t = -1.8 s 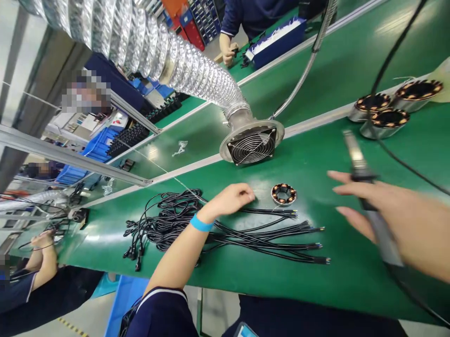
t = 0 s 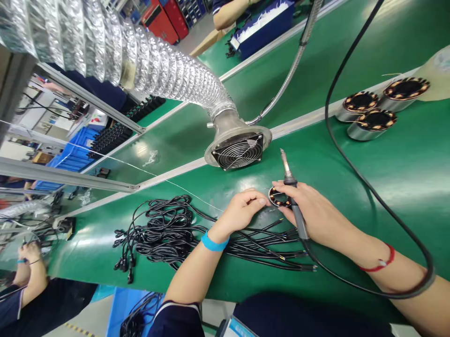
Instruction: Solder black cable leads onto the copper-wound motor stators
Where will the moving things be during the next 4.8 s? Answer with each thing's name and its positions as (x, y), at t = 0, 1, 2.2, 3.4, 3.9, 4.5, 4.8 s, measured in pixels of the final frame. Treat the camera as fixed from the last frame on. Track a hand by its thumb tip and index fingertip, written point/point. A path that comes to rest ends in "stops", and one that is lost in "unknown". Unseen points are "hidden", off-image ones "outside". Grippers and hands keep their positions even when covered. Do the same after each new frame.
soldering iron: (294, 198) (314, 205) (287, 205) (319, 229) (317, 228) (320, 226) (315, 212)
black cable: (250, 208) (241, 214) (241, 210) (246, 192) stops
thin silver solder wire: (176, 185) (158, 180) (167, 187) (186, 181) stops
left hand: (269, 199)/(269, 206) (259, 214)/(262, 215) (266, 211)/(263, 218) (258, 191)/(258, 194) stops
right hand: (280, 204)/(270, 189) (279, 210)/(282, 185) (262, 206)/(267, 192) (295, 217)/(290, 213) (294, 216)/(291, 211) (295, 216)/(294, 206) (291, 205)/(290, 181)

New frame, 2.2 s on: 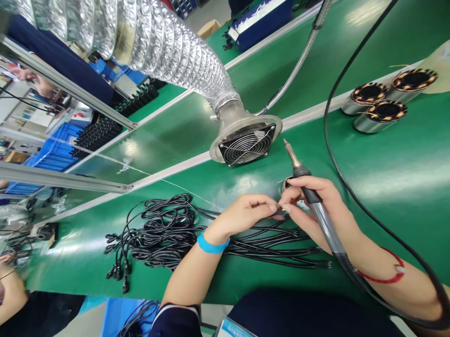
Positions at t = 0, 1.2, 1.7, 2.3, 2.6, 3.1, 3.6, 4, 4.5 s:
soldering iron: (314, 201) (347, 226) (345, 225) (349, 223) (347, 207) (344, 222) (345, 224) (345, 200) (316, 195)
black cable: (260, 208) (258, 189) stops
thin silver solder wire: (172, 184) (187, 178) (189, 179) (190, 180) (189, 180) stops
left hand: (285, 208)/(278, 215) (268, 187)/(269, 191) (267, 185)/(268, 190) stops
right hand: (283, 203)/(289, 187) (316, 213)/(311, 209) (314, 213)/(311, 207) (315, 213)/(315, 202) (314, 200)/(312, 175) (318, 209)/(306, 203) (317, 212)/(307, 203) (315, 199)/(311, 172) (290, 194)/(291, 170)

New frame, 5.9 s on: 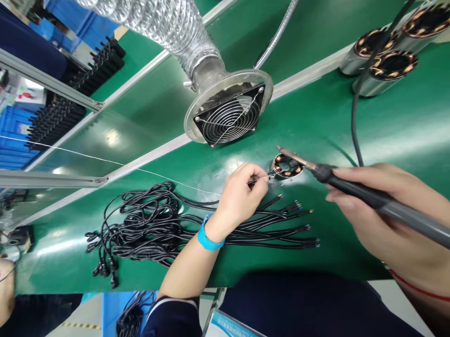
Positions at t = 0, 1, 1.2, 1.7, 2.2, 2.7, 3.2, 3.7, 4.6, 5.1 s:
soldering iron: (366, 194) (367, 218) (353, 201) (323, 186) (310, 182) (310, 181) (308, 173) (377, 225) (370, 225) (344, 184)
thin silver solder wire: (158, 175) (169, 181) (169, 181) (165, 181) (164, 159) (165, 163) (163, 177) (168, 176) (175, 180) (170, 177)
left hand: (262, 179)/(264, 183) (265, 178)/(265, 182) (264, 178)/(266, 181) (265, 178)/(267, 181) (272, 179)/(276, 184) (266, 179)/(272, 186) (264, 177)/(267, 182) (268, 181)/(270, 185) stops
right hand: (330, 188)/(328, 172) (328, 207)/(332, 203) (320, 193)/(317, 177) (291, 177)/(282, 153) (281, 178)/(279, 150) (287, 175)/(275, 154) (285, 169)/(274, 150) (326, 206)/(333, 203) (321, 206)/(326, 204) (303, 174)/(288, 153)

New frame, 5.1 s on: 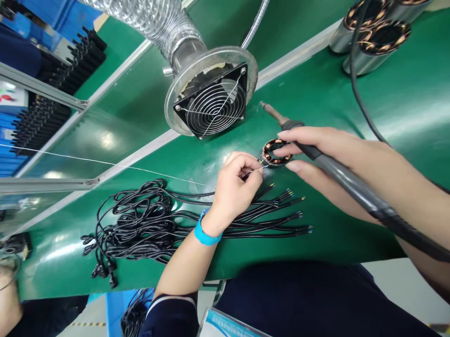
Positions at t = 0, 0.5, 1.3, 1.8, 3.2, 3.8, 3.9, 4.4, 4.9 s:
soldering iron: (330, 167) (301, 168) (300, 167) (299, 168) (376, 182) (393, 48) (400, 38) (281, 176) (279, 168)
copper-wound motor stator: (276, 154) (271, 152) (276, 168) (275, 168) (221, 145) stops
copper-wound motor stator: (377, 49) (377, 49) (377, 49) (377, 49) (377, 49) (373, 46) (375, 43) (258, 169) (261, 173)
black cable: (245, 174) (252, 173) (239, 177) (238, 177) (203, 187) stops
thin silver solder wire: (155, 173) (157, 162) (143, 177) (139, 179) (110, 162) (91, 176) (98, 182) (106, 176) (106, 174)
left hand: (257, 169)/(260, 173) (265, 166)/(268, 169) (267, 163)/(251, 170) (258, 167)/(249, 170) (196, 160)/(200, 163) (236, 199)/(229, 198) (234, 201)/(230, 206) (236, 169)/(236, 171) (252, 160)/(247, 170)
right hand: (289, 160)/(273, 139) (277, 161)/(263, 143) (277, 168)/(263, 145) (276, 163)/(264, 139) (338, 165)/(309, 155) (372, 66)/(359, 66) (370, 58)/(366, 53) (284, 175)/(262, 179) (261, 179)/(253, 167)

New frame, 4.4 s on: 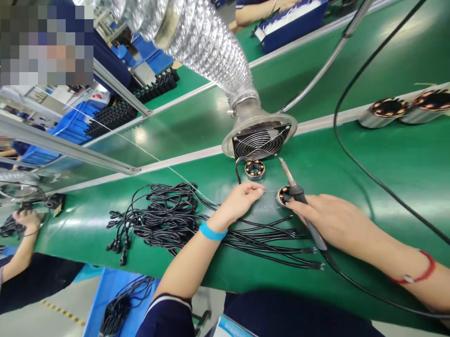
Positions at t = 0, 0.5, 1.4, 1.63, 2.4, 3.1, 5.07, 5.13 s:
soldering iron: (304, 208) (303, 201) (305, 206) (312, 205) (315, 208) (311, 207) (344, 237) (343, 236)
black cable: (260, 223) (260, 223) (260, 223) (271, 223) (262, 213) (262, 212) (257, 192) (257, 192)
thin silver solder wire: (169, 168) (174, 167) (181, 174) (180, 165) (180, 171) (183, 170) (194, 176) (194, 176)
left hand: (265, 192)/(264, 194) (282, 187)/(275, 194) (285, 208)/(281, 215) (283, 229)/(281, 223) (280, 218)/(270, 216) (279, 213)/(274, 216) (268, 192)/(267, 195) (268, 192)/(267, 195)
right hand: (306, 207)/(286, 206) (285, 205)/(280, 194) (287, 206)/(282, 194) (294, 205)/(287, 190) (287, 211)/(286, 192) (283, 209)/(286, 193) (306, 225)/(315, 219) (306, 226)/(313, 217)

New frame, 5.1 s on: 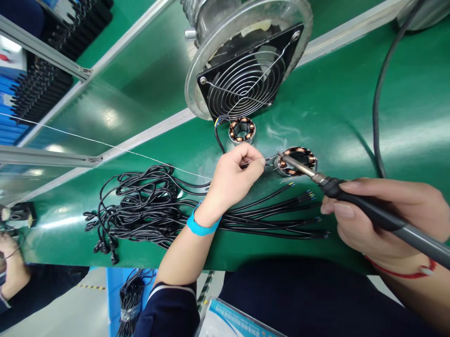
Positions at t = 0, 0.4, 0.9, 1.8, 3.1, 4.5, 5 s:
soldering iron: (373, 211) (366, 209) (322, 179) (388, 229) (358, 199) (328, 195) (345, 188)
black cable: (246, 165) (245, 164) (248, 169) (248, 176) (249, 175) (252, 177) (254, 180)
thin silver solder wire: (151, 159) (148, 160) (141, 158) (149, 169) (154, 169) (150, 151) (154, 157)
left hand: (261, 162)/(260, 167) (261, 161)/(260, 167) (267, 164)/(264, 170) (268, 173)/(264, 176) (267, 171)/(265, 175) (261, 172)/(268, 179) (266, 178)/(271, 182)
right hand: (315, 200)/(325, 187) (316, 196)/(322, 172) (287, 167)/(278, 137) (333, 210)/(335, 201) (308, 180)/(295, 153) (292, 178)/(278, 161) (303, 176)/(294, 152)

